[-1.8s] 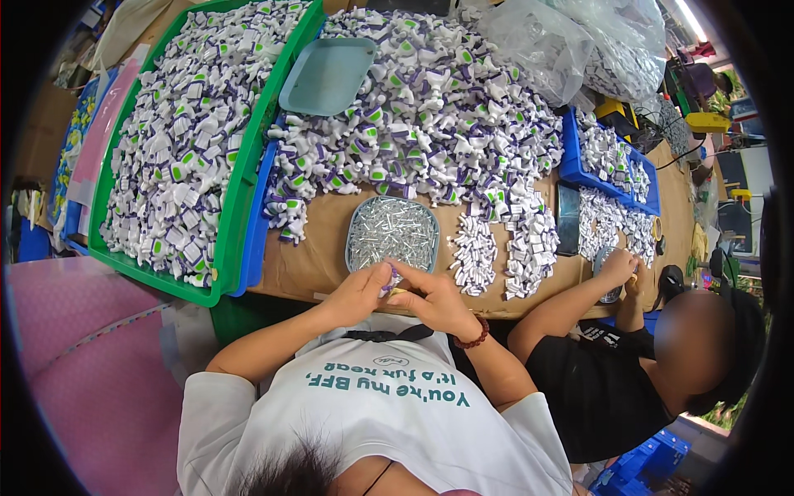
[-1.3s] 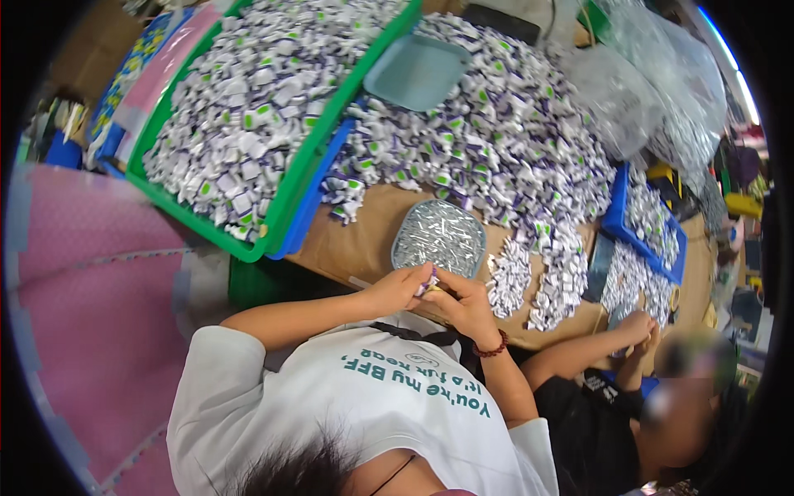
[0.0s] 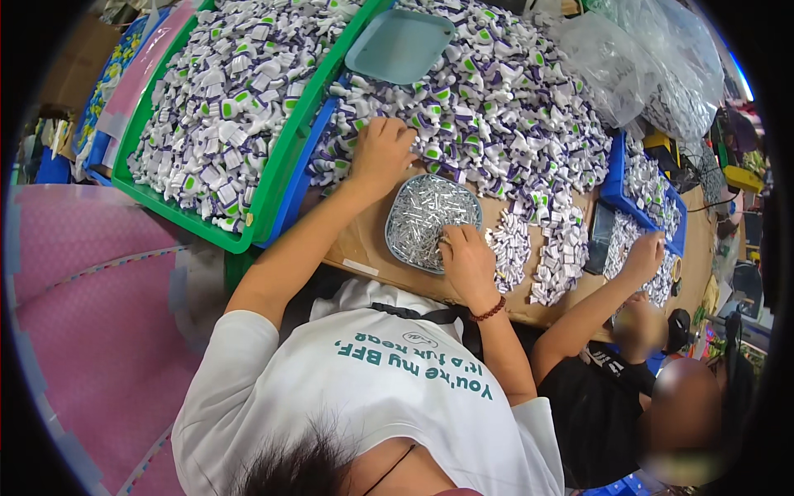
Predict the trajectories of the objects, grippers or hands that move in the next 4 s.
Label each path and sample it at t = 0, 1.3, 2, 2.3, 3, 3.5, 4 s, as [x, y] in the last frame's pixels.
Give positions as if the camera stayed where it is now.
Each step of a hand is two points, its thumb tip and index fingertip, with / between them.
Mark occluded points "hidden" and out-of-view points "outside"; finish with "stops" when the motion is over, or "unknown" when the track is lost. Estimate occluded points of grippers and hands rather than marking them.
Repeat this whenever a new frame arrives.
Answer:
small yellow hand tool: hidden [472, 234] [458, 253] [467, 250] [471, 248] [474, 247] [450, 279]
left hand: [408, 157]/[413, 142] [422, 238]/[431, 229] [430, 235]/[439, 224] [434, 243]/[441, 229] [418, 235]/[425, 225] [424, 241]/[431, 231] [423, 250]/[429, 239]
right hand: [446, 247]/[449, 239] [454, 239]/[458, 235] [443, 255]/[445, 249] [440, 249]/[442, 246] [496, 237]/[497, 233] [447, 249]/[448, 242] [452, 266]/[453, 255]

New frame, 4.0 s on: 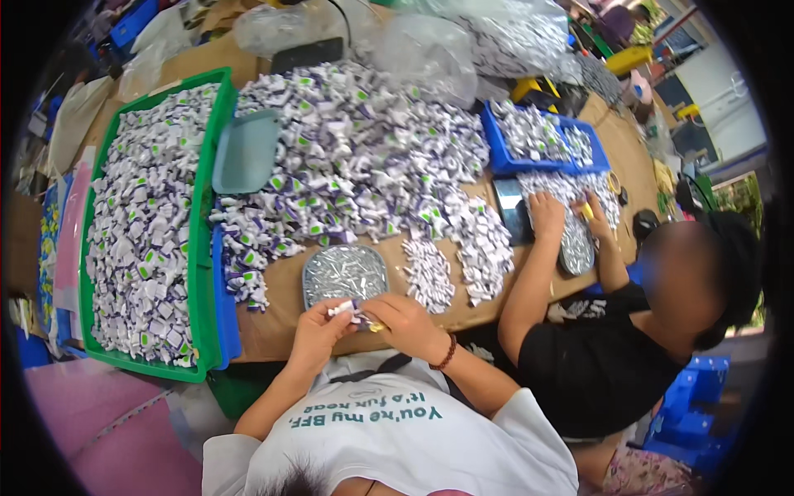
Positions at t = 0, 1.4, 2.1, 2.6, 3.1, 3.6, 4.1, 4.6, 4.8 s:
small yellow hand tool: [376, 327] [382, 314] hidden hidden [402, 271] [391, 283] [390, 288] [376, 296] [371, 296]
small white plastic toy limb: hidden hidden [376, 319] [364, 311] [361, 302] hidden hidden hidden hidden
small white plastic toy limb: hidden hidden hidden hidden [376, 274] [362, 285] [359, 292] hidden hidden
left hand: [344, 314]/[346, 303] [344, 306]/[351, 306] [357, 322]/[361, 313] [345, 312]/[349, 304] [342, 304]/[347, 298] [342, 304]/[348, 299] [341, 302]/[347, 298] [347, 314]/[344, 306] [344, 314]/[342, 306]
right hand: [373, 316]/[368, 307] [376, 312]/[366, 304] [462, 223]/[459, 217] [459, 224]/[456, 219] [379, 276]/[376, 272] [364, 291]/[360, 283] [366, 297]/[360, 290] [361, 302]/[354, 294] [359, 301]/[351, 293]

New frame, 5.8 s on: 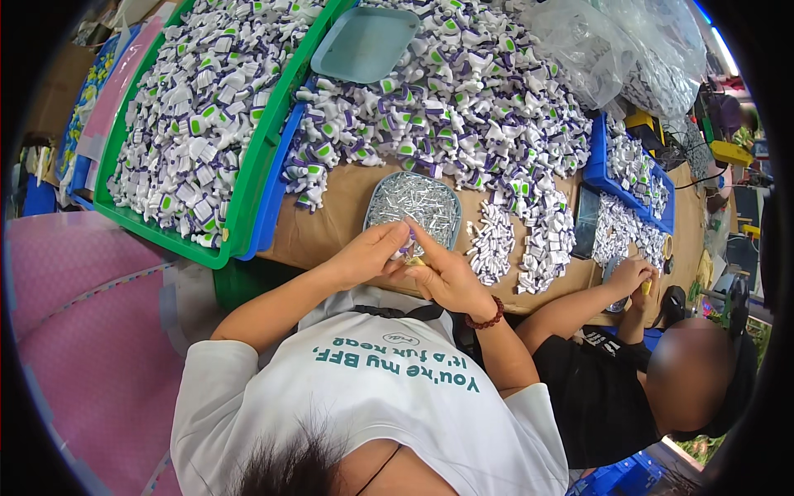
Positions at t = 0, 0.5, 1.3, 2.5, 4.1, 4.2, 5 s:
small yellow hand tool: [416, 262] [414, 262] [442, 223] [421, 234] [436, 233] [438, 232] [451, 240]
white and purple plastic toy body: hidden hidden hidden hidden [355, 158] [358, 167] [400, 216]
left hand: [404, 226]/[414, 247] [403, 237]/[408, 259] [248, 36]/[293, 26] [340, 207]/[343, 190] [347, 153]/[359, 137] [358, 164]/[369, 148] [395, 221]/[398, 205]
right hand: [408, 273]/[410, 225] [406, 273]/[406, 226] [434, 232]/[426, 211] [424, 242]/[427, 236] [421, 237]/[422, 231] [422, 237]/[422, 231] [423, 243]/[425, 236]

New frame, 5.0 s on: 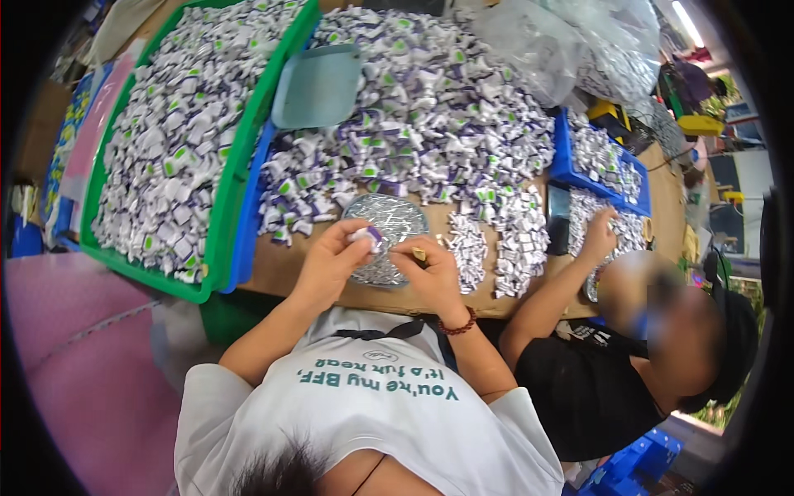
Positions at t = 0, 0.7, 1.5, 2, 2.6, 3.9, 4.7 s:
small yellow hand tool: [419, 254] [406, 259] [415, 256] [420, 254] [409, 272] [473, 225] [432, 247]
white and purple plastic toy body: [367, 237] [373, 246] [375, 251] [380, 255] [385, 259] [382, 246] [378, 250]
small white plastic toy limb: hidden hidden hidden hidden hidden [446, 218] [401, 244]
left hand: [363, 243]/[365, 227] [375, 256]/[377, 238] [375, 255]/[381, 244] [377, 257]/[382, 249] [377, 256]/[386, 256] [381, 245]/[387, 239] [376, 251]/[383, 246]
right hand: [393, 261]/[393, 253] [392, 259]/[392, 254] [450, 247]/[454, 241] [403, 257]/[399, 248] [409, 269]/[400, 255] [445, 226]/[446, 221] [404, 253]/[404, 247]

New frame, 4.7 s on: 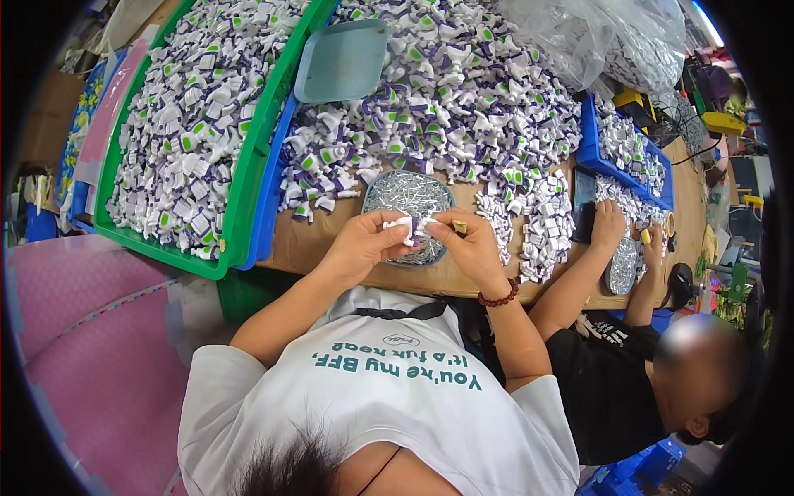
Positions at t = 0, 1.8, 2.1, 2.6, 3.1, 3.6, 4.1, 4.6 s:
small yellow hand tool: [459, 227] [403, 252] [425, 221] [433, 225] [418, 232] [435, 224] [447, 220] [456, 222]
white and purple plastic toy body: [403, 228] [398, 247] [385, 210] hidden hidden hidden hidden hidden
white and purple plastic toy body: hidden hidden hidden hidden hidden hidden [352, 140] [381, 194]
left hand: [401, 228]/[408, 224] [394, 231]/[403, 255] [369, 182]/[387, 199] [330, 130]/[339, 115] [340, 169]/[343, 154] [376, 153]/[382, 141] [351, 145]/[347, 139] [384, 204]/[390, 186]
right hand: [430, 231]/[430, 226] [402, 262]/[397, 234] [419, 234]/[410, 215] [429, 234]/[427, 220] [420, 235]/[422, 230] [423, 235]/[424, 230] [428, 226]/[426, 223] [431, 222]/[423, 216]

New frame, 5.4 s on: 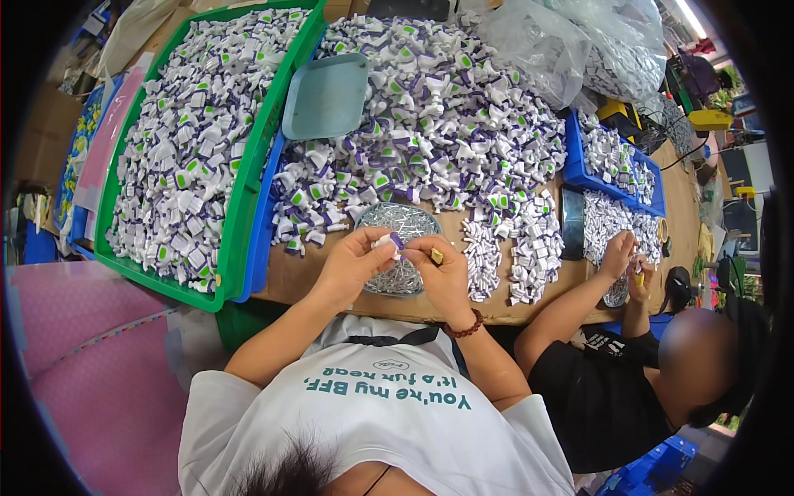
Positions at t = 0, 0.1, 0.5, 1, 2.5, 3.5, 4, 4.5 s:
small yellow hand tool: [437, 255] [438, 254] [466, 243] [469, 242] [422, 289] [412, 292] [471, 252] [517, 219]
white and purple plastic toy body: [390, 244] [391, 245] [384, 245] [388, 252] [395, 261] [389, 267] [393, 261] [388, 257]
left hand: [388, 248]/[391, 236] [389, 250]/[392, 238] [384, 249]/[390, 239] [386, 256]/[390, 246] [389, 259]/[397, 258] [391, 273]/[398, 265] [393, 266]/[398, 254] [389, 261]/[394, 252]
right hand: [407, 255]/[408, 250] [408, 255]/[409, 249] [456, 247]/[455, 244] [464, 236]/[463, 230] [425, 279]/[415, 261] [419, 284]/[409, 267] [516, 227]/[515, 222] [508, 224]/[514, 219]

